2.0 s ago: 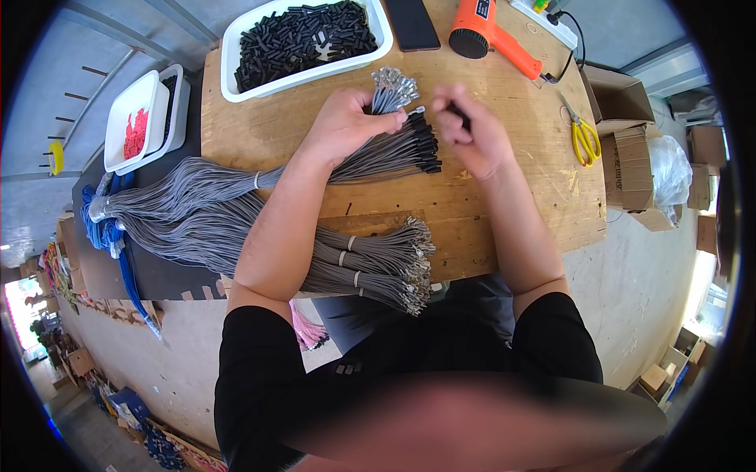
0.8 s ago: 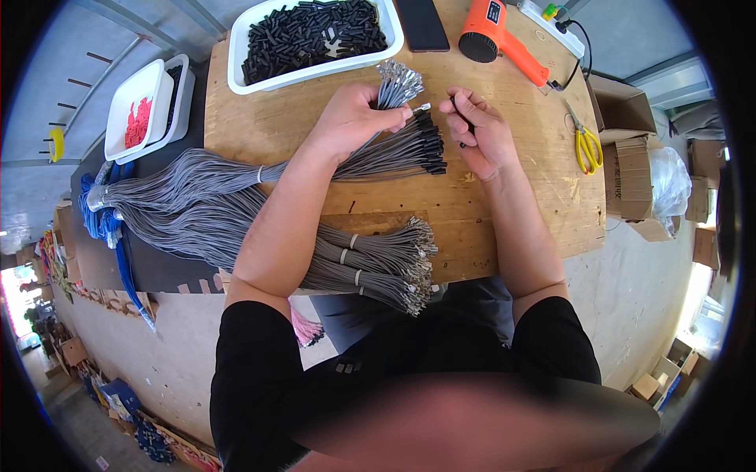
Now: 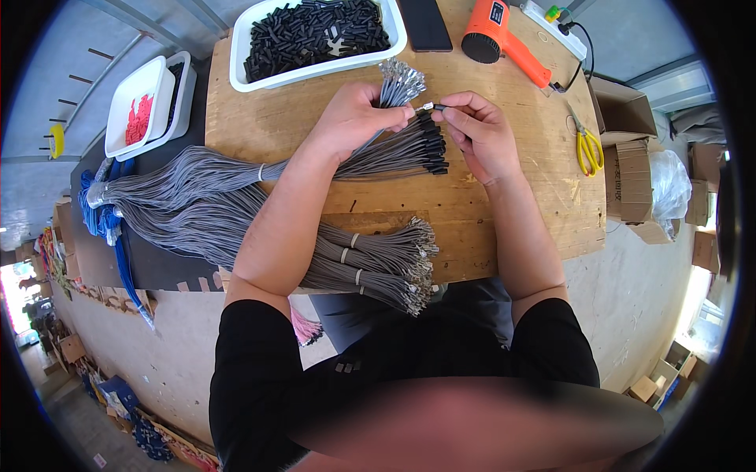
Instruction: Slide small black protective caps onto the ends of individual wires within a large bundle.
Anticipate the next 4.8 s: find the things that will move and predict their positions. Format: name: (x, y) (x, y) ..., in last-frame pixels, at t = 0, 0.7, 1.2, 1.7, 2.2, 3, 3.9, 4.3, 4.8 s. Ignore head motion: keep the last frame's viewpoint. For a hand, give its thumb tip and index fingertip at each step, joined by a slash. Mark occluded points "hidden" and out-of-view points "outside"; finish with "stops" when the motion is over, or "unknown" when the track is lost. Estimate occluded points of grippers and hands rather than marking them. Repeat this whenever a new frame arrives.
handful of black caps: (465, 137) hidden hidden (466, 129) (461, 135) (469, 133) (453, 117) (457, 120) (460, 117)
right hand: (448, 112)/(443, 102) (446, 109)/(441, 100) (448, 107)/(444, 102) (458, 100)/(443, 103) (449, 105)/(438, 107) (455, 103)/(443, 95) (430, 115)/(424, 104) (431, 117)/(428, 106) (434, 112)/(430, 107)

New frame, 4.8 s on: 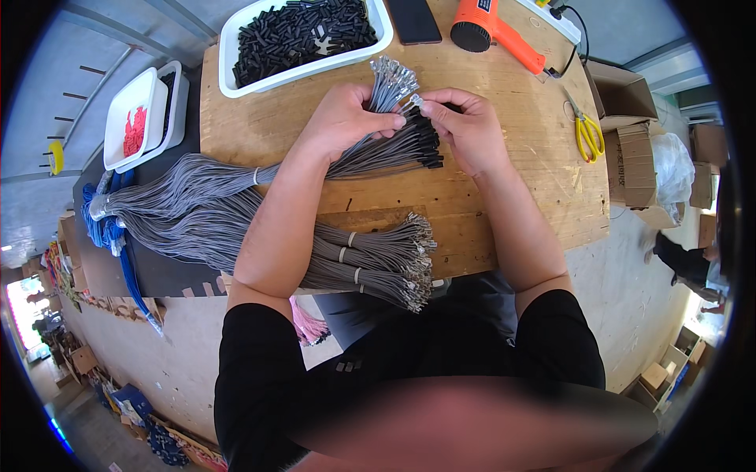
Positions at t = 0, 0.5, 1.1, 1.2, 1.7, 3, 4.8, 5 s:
handful of black caps: (451, 109) (450, 112) (459, 112) (457, 114) (455, 126) hidden hidden hidden
small black cap: hidden hidden (446, 91) (444, 95) (428, 101) (426, 104) hidden hidden
right hand: (425, 105)/(420, 100) (425, 111)/(420, 106) (453, 90)/(439, 81) (450, 91)/(437, 83) (437, 104)/(430, 94) (437, 99)/(433, 93) (428, 104)/(422, 96) (426, 109)/(424, 102)

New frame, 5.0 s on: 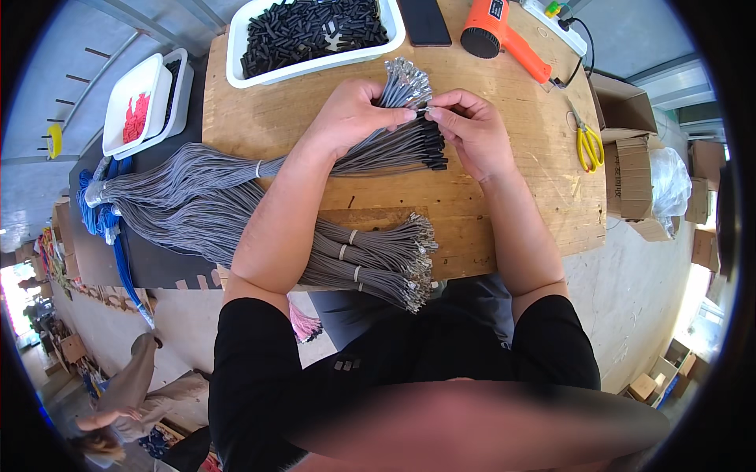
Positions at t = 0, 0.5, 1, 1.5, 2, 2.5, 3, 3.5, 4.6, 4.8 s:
small black cap: hidden hidden hidden (456, 100) (446, 103) (435, 104) (433, 105) (432, 107) (426, 111) hidden
right hand: (435, 111)/(433, 104) (461, 93)/(453, 89) (476, 88)/(460, 87) (465, 94)/(447, 91) (457, 96)/(448, 98) (442, 109)/(437, 98) (441, 107)/(439, 94) (442, 106)/(440, 97) (442, 103)/(432, 104) (449, 99)/(440, 96)

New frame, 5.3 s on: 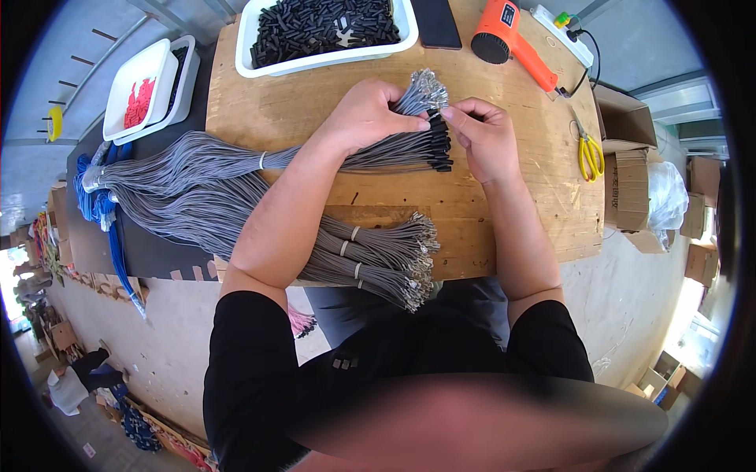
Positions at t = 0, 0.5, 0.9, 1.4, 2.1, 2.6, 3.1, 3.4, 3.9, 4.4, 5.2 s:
handful of black caps: hidden (480, 119) (473, 118) (474, 122) hidden hidden hidden hidden (463, 130) (463, 132) hidden
small black cap: hidden hidden (463, 100) (460, 96) (444, 105) (445, 107) (442, 109) (442, 111) (442, 112) (436, 113) hidden
left hand: (421, 126)/(415, 118) (418, 110)/(412, 111) (417, 112)/(408, 113) (416, 111)/(409, 111) (416, 110)/(409, 114) (419, 114)/(413, 118) (419, 117)/(417, 118) (423, 119)/(417, 118) (421, 119)/(418, 115) (423, 120)/(418, 115) (418, 116)/(415, 115)
right hand: (445, 112)/(446, 113) (478, 94)/(469, 88) (472, 96)/(460, 90) (467, 98)/(459, 93) (451, 110)/(448, 99) (453, 108)/(450, 98) (454, 108)/(453, 102) (456, 104)/(451, 100) (458, 102)/(447, 107) (455, 102)/(446, 109) (445, 108)/(441, 97)

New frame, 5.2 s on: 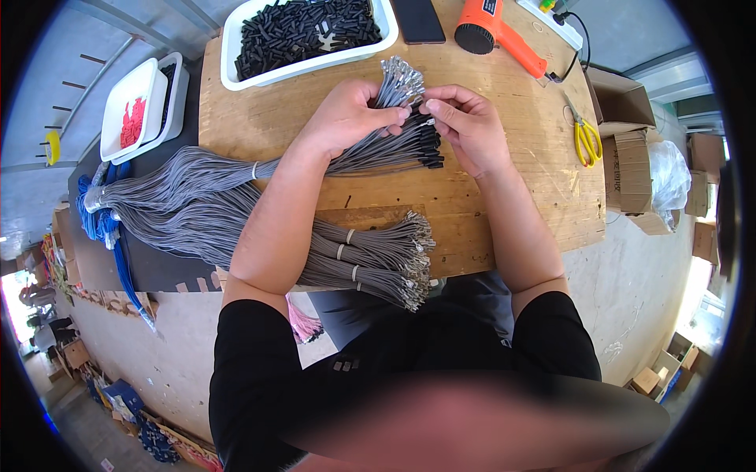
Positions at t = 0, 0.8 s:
right hand: (431, 103)/(427, 93) (470, 91)/(464, 80)

